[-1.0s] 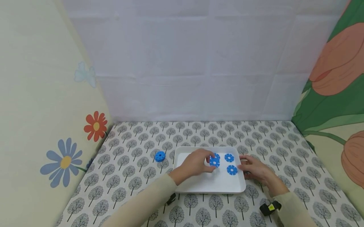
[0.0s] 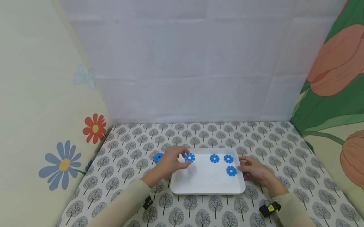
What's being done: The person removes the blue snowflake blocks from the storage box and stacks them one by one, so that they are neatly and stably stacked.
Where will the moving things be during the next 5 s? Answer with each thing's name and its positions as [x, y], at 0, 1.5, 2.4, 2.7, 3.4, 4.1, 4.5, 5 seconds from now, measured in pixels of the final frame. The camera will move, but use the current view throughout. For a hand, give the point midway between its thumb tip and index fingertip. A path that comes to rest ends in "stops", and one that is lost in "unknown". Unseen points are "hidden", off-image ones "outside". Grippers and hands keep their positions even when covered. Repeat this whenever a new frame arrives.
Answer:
blue snowflake block: [190, 158] [159, 155] stops
left hand: [179, 158] [148, 154] [149, 156] [149, 156] [149, 153] [168, 148] [185, 152] [201, 159]

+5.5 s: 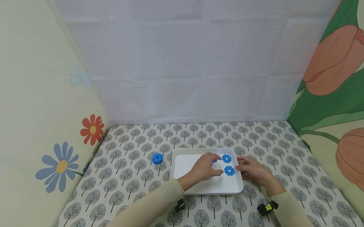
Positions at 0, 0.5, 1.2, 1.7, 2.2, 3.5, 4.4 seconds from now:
blue snowflake block: [229, 170] [229, 170] [229, 170] [229, 170] [229, 171] [203, 162] [166, 153]
left hand: [210, 165] [214, 168] [217, 170] [218, 170] [218, 171] [192, 161] [157, 152]

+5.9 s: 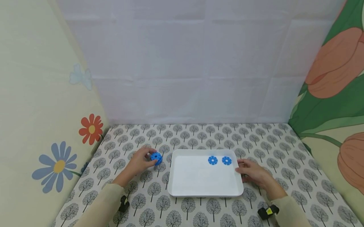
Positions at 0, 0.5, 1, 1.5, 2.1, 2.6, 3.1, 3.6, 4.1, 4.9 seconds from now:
left hand: [146, 156] [147, 157] [146, 157] [146, 158] [148, 151] [164, 149] [180, 152] [191, 155] [197, 158] [200, 160]

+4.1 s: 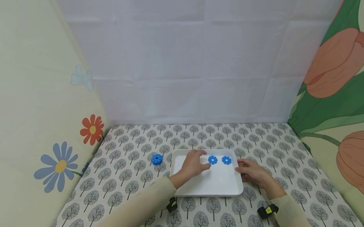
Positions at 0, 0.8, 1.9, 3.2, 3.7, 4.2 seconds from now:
left hand: [197, 158] [200, 160] [202, 161] [202, 163] stops

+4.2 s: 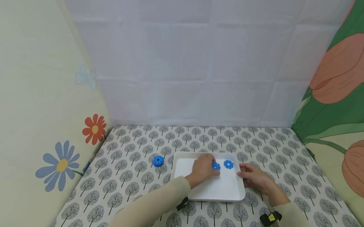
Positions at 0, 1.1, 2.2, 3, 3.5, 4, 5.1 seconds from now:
blue snowflake block: [216, 166] [203, 160] [169, 156] [157, 158] stops
left hand: [205, 167] [193, 160] [159, 155] [149, 156] [148, 157] [148, 158] [149, 149]

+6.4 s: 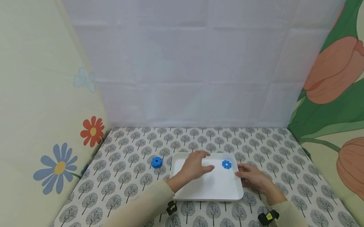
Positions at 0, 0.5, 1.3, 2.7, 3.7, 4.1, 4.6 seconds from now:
blue snowflake block: [226, 165] [226, 165] [226, 165] [228, 166] [224, 168] [213, 166] [191, 161]
left hand: [200, 159] [208, 163] [213, 164] [216, 166] [213, 169] [203, 166] [182, 161]

